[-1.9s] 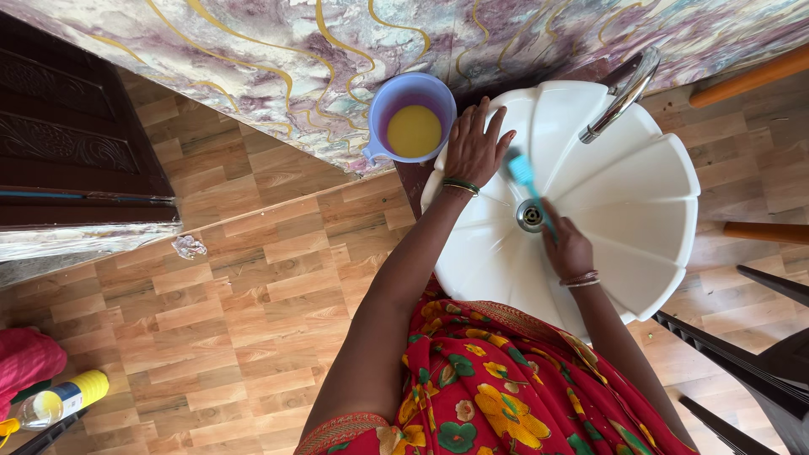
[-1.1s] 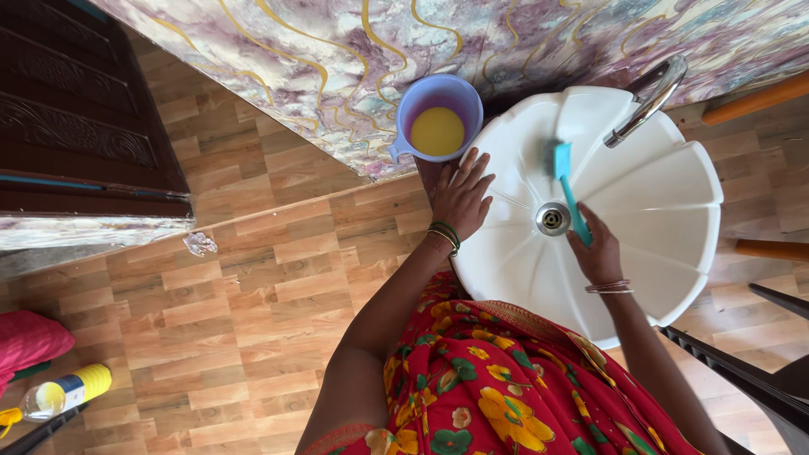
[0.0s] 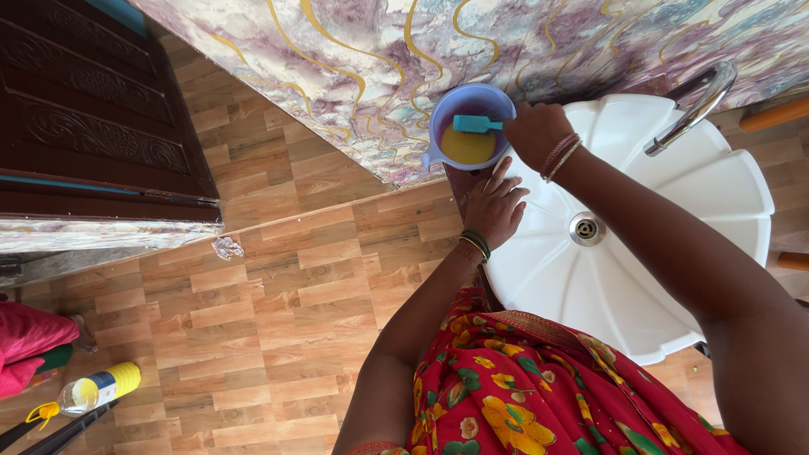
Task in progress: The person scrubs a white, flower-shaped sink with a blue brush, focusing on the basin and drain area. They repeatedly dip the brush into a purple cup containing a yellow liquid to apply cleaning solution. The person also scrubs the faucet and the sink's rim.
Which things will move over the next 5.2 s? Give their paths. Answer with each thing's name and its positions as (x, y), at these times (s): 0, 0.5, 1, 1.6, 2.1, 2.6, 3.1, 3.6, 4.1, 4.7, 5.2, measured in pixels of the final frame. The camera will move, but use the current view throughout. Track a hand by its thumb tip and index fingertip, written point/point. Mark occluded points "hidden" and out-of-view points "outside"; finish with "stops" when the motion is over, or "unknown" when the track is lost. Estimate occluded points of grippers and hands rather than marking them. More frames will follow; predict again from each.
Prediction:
turquoise scrub brush: (496, 125) (497, 126) (517, 134) (585, 168) (653, 231) (584, 232) (603, 228) (617, 220) (625, 218) (623, 221) (598, 227)
left hand: (523, 204)/(525, 194) (522, 203)/(525, 195) (518, 203)/(524, 196) (512, 205)/(518, 200) (512, 206)/(519, 202) (511, 202)/(519, 199) (505, 205)/(509, 173) (502, 203)/(508, 183) (500, 199)/(507, 188) (499, 201)/(508, 171) (506, 214)/(501, 183)
right hand: (519, 132)/(522, 130) (521, 135)/(523, 130) (559, 160)/(543, 139) (602, 216)/(610, 191) (638, 278)/(659, 264) (592, 273)/(601, 251) (600, 263)/(602, 243) (605, 260)/(611, 239) (614, 256)/(620, 235) (607, 263)/(616, 240) (593, 270)/(602, 244)

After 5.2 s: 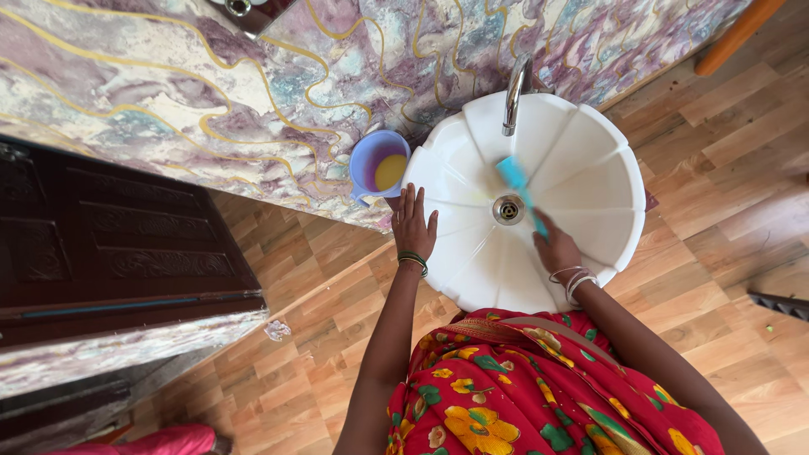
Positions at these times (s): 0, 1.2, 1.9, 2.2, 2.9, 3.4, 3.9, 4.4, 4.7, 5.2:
turquoise scrub brush: (523, 196) (518, 173) (510, 179) (483, 211) (532, 165) (514, 203) (495, 245) (517, 231) (580, 144) (578, 143)
left hand: (435, 212)/(420, 187) (430, 213)/(425, 196) (428, 215)/(427, 201) (429, 214)/(428, 202) (430, 202)/(413, 186) stops
right hand: (534, 235)/(534, 209) (532, 211)/(528, 186) (526, 218)/(521, 194) (515, 235)/(499, 214) (539, 206)/(537, 182) (542, 231)/(532, 208) (537, 259)/(521, 241) (552, 247)/(537, 231) (597, 193)/(587, 170) (599, 187)/(591, 165)

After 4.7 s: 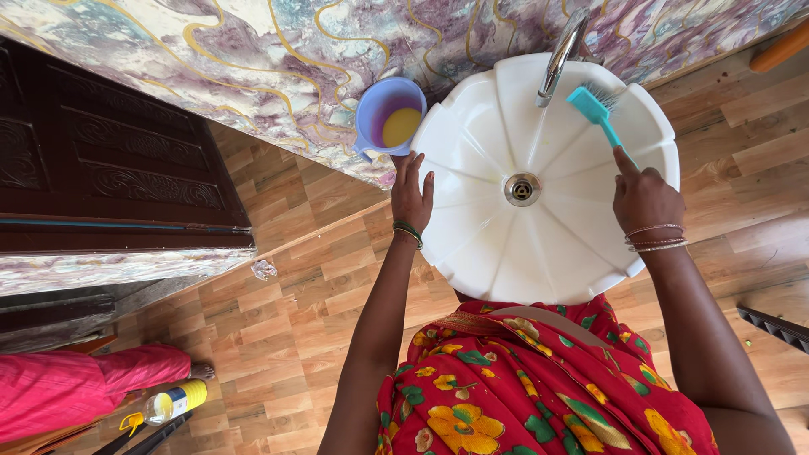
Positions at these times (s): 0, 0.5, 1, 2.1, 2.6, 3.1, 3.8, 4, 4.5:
turquoise scrub brush: (608, 130) (607, 129) (605, 132) (566, 132) (568, 133) (526, 112) (506, 147) (498, 151) (488, 172)
right hand: (614, 189)/(610, 162) (618, 182)/(615, 156) (621, 177)/(618, 149) (583, 172)/(581, 144) (578, 175)/(580, 146) (556, 148)/(546, 122) (538, 174)/(523, 150) (531, 178)/(516, 154) (532, 194)/(507, 172)

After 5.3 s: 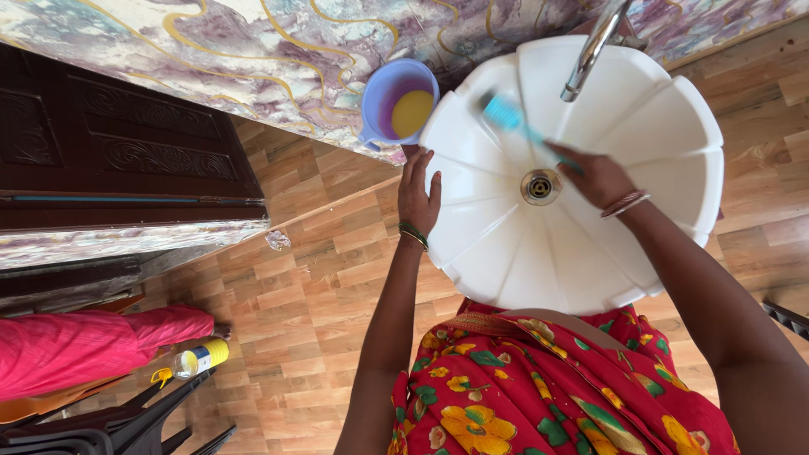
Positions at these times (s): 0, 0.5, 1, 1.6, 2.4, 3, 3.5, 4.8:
turquoise scrub brush: (531, 133) (536, 121) (512, 177) (502, 193) (550, 160) (595, 154) (559, 216) (537, 203)
left hand: (436, 171)/(429, 150) (435, 172)/(431, 151) (437, 172)/(432, 152) (438, 172)/(433, 152) (437, 175)/(434, 158) (440, 174)/(437, 158) (440, 174)/(439, 160) (458, 135)/(450, 107)
right hand: (561, 171)/(549, 141) (567, 160)/(556, 130) (555, 194)/(536, 172) (542, 209)/(522, 190) (581, 191)/(578, 167) (606, 194)/(612, 169) (584, 240)/(582, 221) (551, 238)/(552, 213)

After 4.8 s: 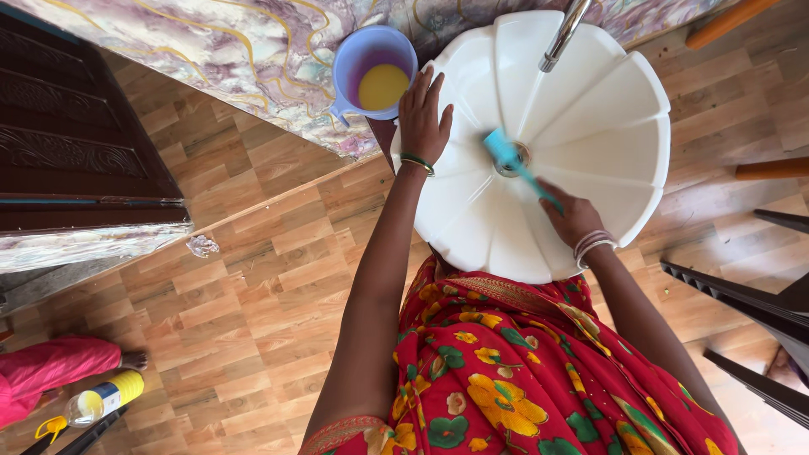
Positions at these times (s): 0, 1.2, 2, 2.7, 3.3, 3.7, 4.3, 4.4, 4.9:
turquoise scrub brush: (523, 172) (542, 125) (519, 132) (520, 132) (559, 118) (566, 110) (523, 130) (527, 127) (533, 122)
left hand: (448, 107)/(442, 76) (442, 89)/(429, 68) stops
right hand: (541, 203)/(537, 180) (555, 165)/(557, 143) (542, 172)/(541, 147) (541, 173)/(541, 145) (560, 158)/(568, 130) (561, 156)/(570, 127) (541, 171)/(543, 142) (544, 165)/(547, 137) (545, 163)/(550, 135)

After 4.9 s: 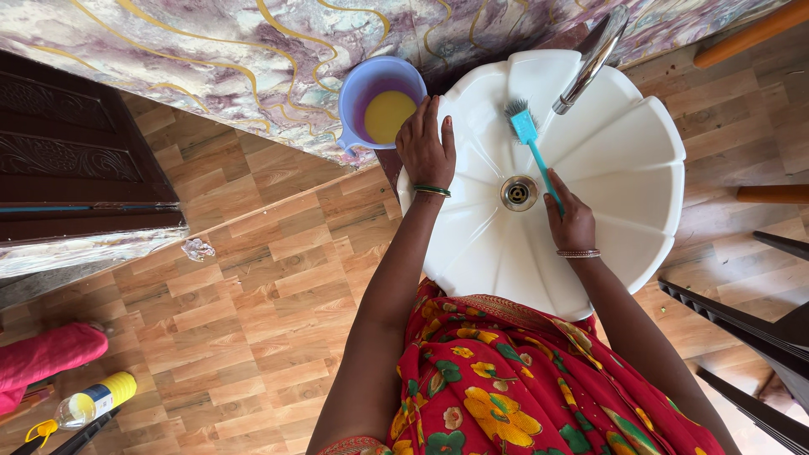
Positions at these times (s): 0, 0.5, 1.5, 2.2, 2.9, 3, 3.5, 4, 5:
turquoise scrub brush: (536, 154) (534, 154) (543, 123) (526, 174) (527, 175) (567, 157) (567, 165) (529, 173) (574, 191)
right hand: (547, 196)/(553, 168) (545, 196)/(551, 168) (545, 169)/(557, 138) (536, 212)/(540, 181) (547, 216)/(545, 188) (572, 198)/(581, 169) (568, 203)/(579, 174) (545, 209)/(545, 181) (583, 232)/(590, 203)

